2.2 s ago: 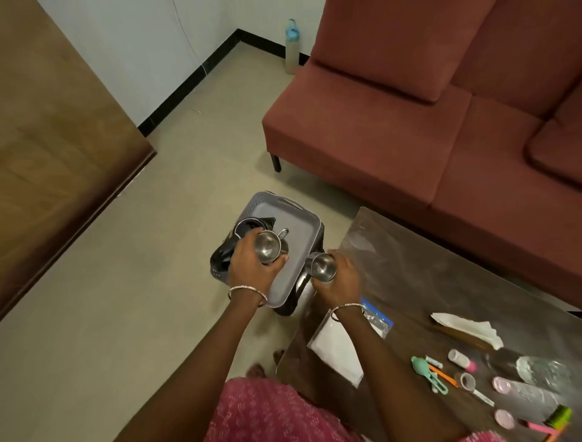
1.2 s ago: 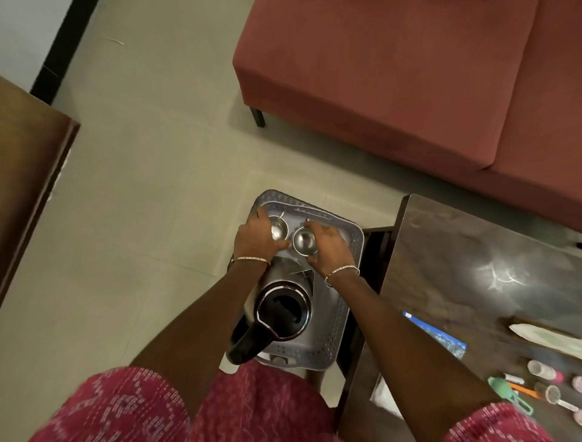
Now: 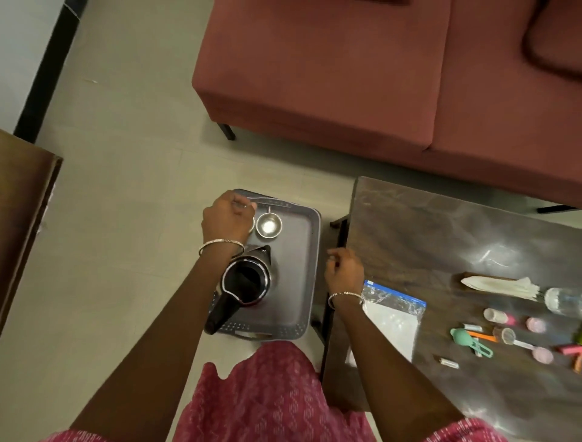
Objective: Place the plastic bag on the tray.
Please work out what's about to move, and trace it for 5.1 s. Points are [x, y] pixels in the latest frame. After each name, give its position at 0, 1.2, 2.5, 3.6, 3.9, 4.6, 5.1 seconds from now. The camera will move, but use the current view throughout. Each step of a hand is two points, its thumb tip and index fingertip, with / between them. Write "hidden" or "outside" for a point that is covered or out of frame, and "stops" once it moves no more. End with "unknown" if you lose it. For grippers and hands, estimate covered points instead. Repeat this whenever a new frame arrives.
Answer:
clear zip bag with blue seal: [391, 324] [376, 331] outside outside [443, 410] [280, 229] [250, 232]
left hand: [253, 205]/[249, 206] [360, 290]/[361, 284] outside outside outside/[439, 431] [234, 228]/[241, 222] [209, 225]/[217, 230]
right hand: [334, 260]/[330, 255] [413, 306]/[418, 302] outside outside [550, 427]/[536, 405] [315, 239]/[314, 235] [276, 235]/[274, 240]

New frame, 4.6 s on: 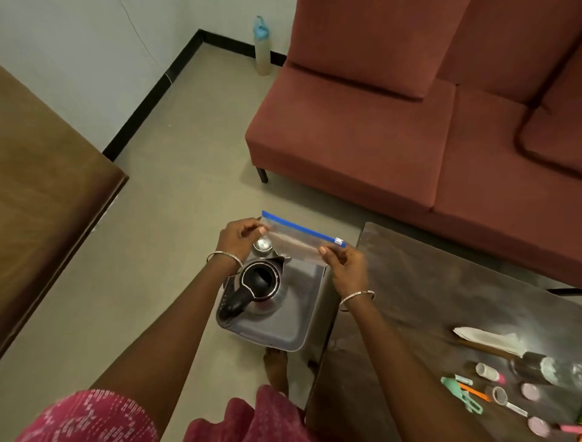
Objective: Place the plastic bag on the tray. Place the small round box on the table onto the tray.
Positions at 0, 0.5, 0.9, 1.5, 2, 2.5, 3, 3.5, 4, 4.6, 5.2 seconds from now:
clear zip bag with blue seal: [296, 242] [272, 248] [270, 251] [268, 244] stops
small round pink box: [530, 392] [530, 392] [530, 392] [530, 392] [530, 392] [530, 392] [530, 392] [530, 392] [542, 397] [520, 436] [389, 382]
small round pink box: [538, 426] [538, 426] [538, 426] [538, 426] [538, 426] [538, 426] [538, 426] [538, 426] [541, 433] outside [428, 387]
left hand: [263, 230]/[269, 228] [242, 232]/[248, 236] [245, 230]/[242, 240] [255, 253]/[257, 248] [384, 368]/[392, 367] outside [511, 414]/[511, 413] [537, 401]/[546, 386] [543, 400]/[543, 388] outside/[523, 428] [404, 401]/[390, 378]
right hand: [322, 249]/[321, 248] [292, 249]/[289, 254] [287, 252]/[290, 255] [325, 275]/[324, 274] [436, 384]/[438, 386] outside outside [532, 433]/[541, 422] [535, 432]/[546, 431] outside [421, 400]/[424, 376]

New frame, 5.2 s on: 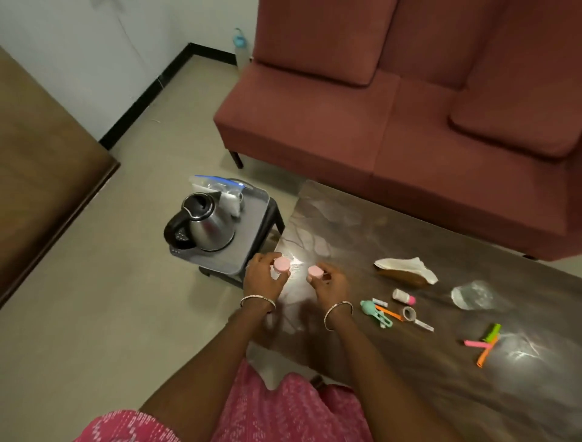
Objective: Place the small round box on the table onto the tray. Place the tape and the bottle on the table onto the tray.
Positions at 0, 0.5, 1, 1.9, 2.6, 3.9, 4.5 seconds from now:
small round pink box: [282, 264] [251, 201] [256, 199] [254, 202] stops
small round pink box: [316, 272] [272, 215] [260, 200] [260, 205] stops
small tape roll: [409, 314] [409, 314] [409, 314] [409, 314] [409, 314] [409, 314] [421, 325]
left hand: [289, 273]/[282, 259] [250, 202]/[247, 193] [251, 192]/[251, 192] [248, 199]/[248, 195] [276, 223]/[279, 220] [395, 304]/[396, 293] [398, 300]/[394, 287]
right hand: [308, 279]/[315, 266] [263, 218]/[273, 212] [257, 202]/[263, 196] [262, 206]/[266, 198] [310, 255]/[309, 250] [403, 317]/[415, 314] [411, 327]/[424, 320]

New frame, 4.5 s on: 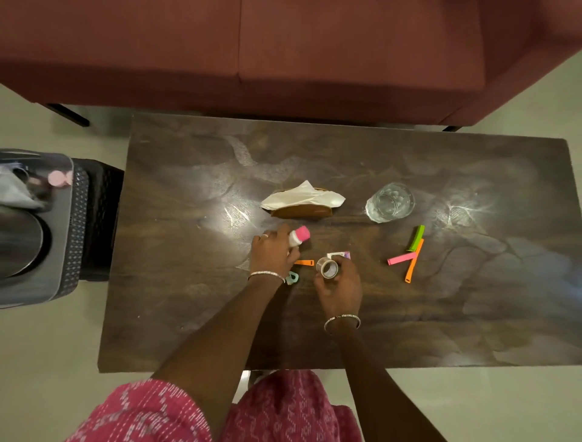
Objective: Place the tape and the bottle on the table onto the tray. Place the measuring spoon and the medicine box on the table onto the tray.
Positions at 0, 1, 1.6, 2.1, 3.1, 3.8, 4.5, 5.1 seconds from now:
small white bottle with pink cap: [298, 236] [33, 243] hidden hidden [40, 189] [47, 191] stops
small tape roll: [328, 268] [89, 244] [42, 193] [59, 189] [67, 195] stops
left hand: [294, 247]/[286, 231] [18, 259]/[3, 243] outside [27, 178]/[32, 178] [11, 193]/[21, 187] [170, 301]/[175, 297] [249, 313]/[251, 302] [282, 287]/[286, 275]
right hand: [317, 275]/[330, 260] [76, 258]/[93, 233] [31, 199]/[50, 185] [56, 197]/[66, 178] [75, 219]/[80, 205] [238, 290]/[235, 285] [320, 301]/[318, 297] [332, 284]/[330, 271]

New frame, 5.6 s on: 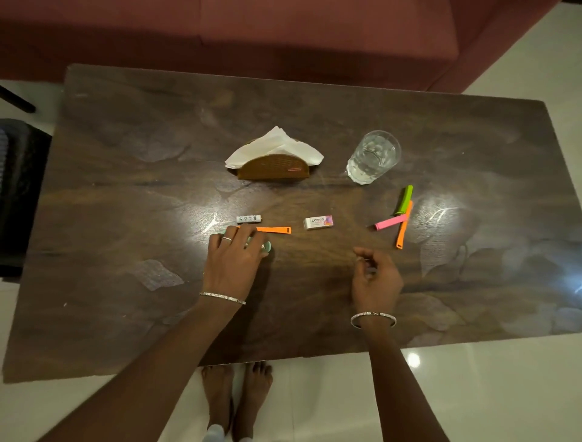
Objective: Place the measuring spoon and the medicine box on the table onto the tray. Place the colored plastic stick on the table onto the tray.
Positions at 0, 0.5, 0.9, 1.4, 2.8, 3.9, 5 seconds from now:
mint green measuring spoon: [262, 245] [270, 243] [235, 224] [139, 236] outside stops
small white medicine box: [319, 221] [319, 221] [314, 225] [187, 246] outside outside outside
left hand: [261, 252]/[260, 243] [254, 224]/[246, 216] [225, 242]/[222, 236] [122, 266]/[119, 253] outside outside [246, 251]/[249, 249]
right hand: [364, 261]/[357, 250] [341, 236]/[341, 217] [317, 232]/[325, 221] [178, 257]/[188, 251] outside outside [326, 256]/[322, 251]

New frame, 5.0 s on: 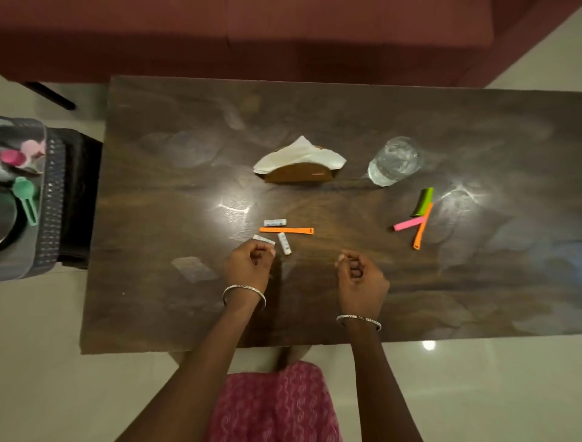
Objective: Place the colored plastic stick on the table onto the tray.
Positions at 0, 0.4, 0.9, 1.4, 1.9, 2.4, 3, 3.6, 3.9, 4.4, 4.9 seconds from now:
pink plastic stick clip: [409, 223] [409, 223] [410, 223] [375, 218] [279, 234] [134, 245] [15, 223] [38, 202] stops
lime green plastic stick clip: [425, 201] [425, 201] [424, 200] [427, 207] [314, 243] [174, 244] [36, 215] [41, 195] [50, 199] [55, 201] [55, 201]
left hand: [271, 251]/[274, 249] [361, 225]/[362, 226] [403, 222]/[395, 213] [371, 230]/[367, 226] [273, 249]/[270, 239] [128, 256]/[126, 255] [2, 236]/[10, 236] [29, 213]/[29, 211] [31, 212]/[29, 206] [11, 221]/[13, 213] [55, 220]/[59, 215]
right hand: [344, 257]/[341, 252] [418, 247]/[417, 240] [430, 193]/[433, 199] [427, 202]/[432, 206] [310, 241]/[321, 238] [164, 242]/[173, 234] [25, 211]/[26, 204] [25, 183]/[26, 166] [31, 190]/[37, 181] [33, 186]/[34, 183] [118, 224]/[114, 217]

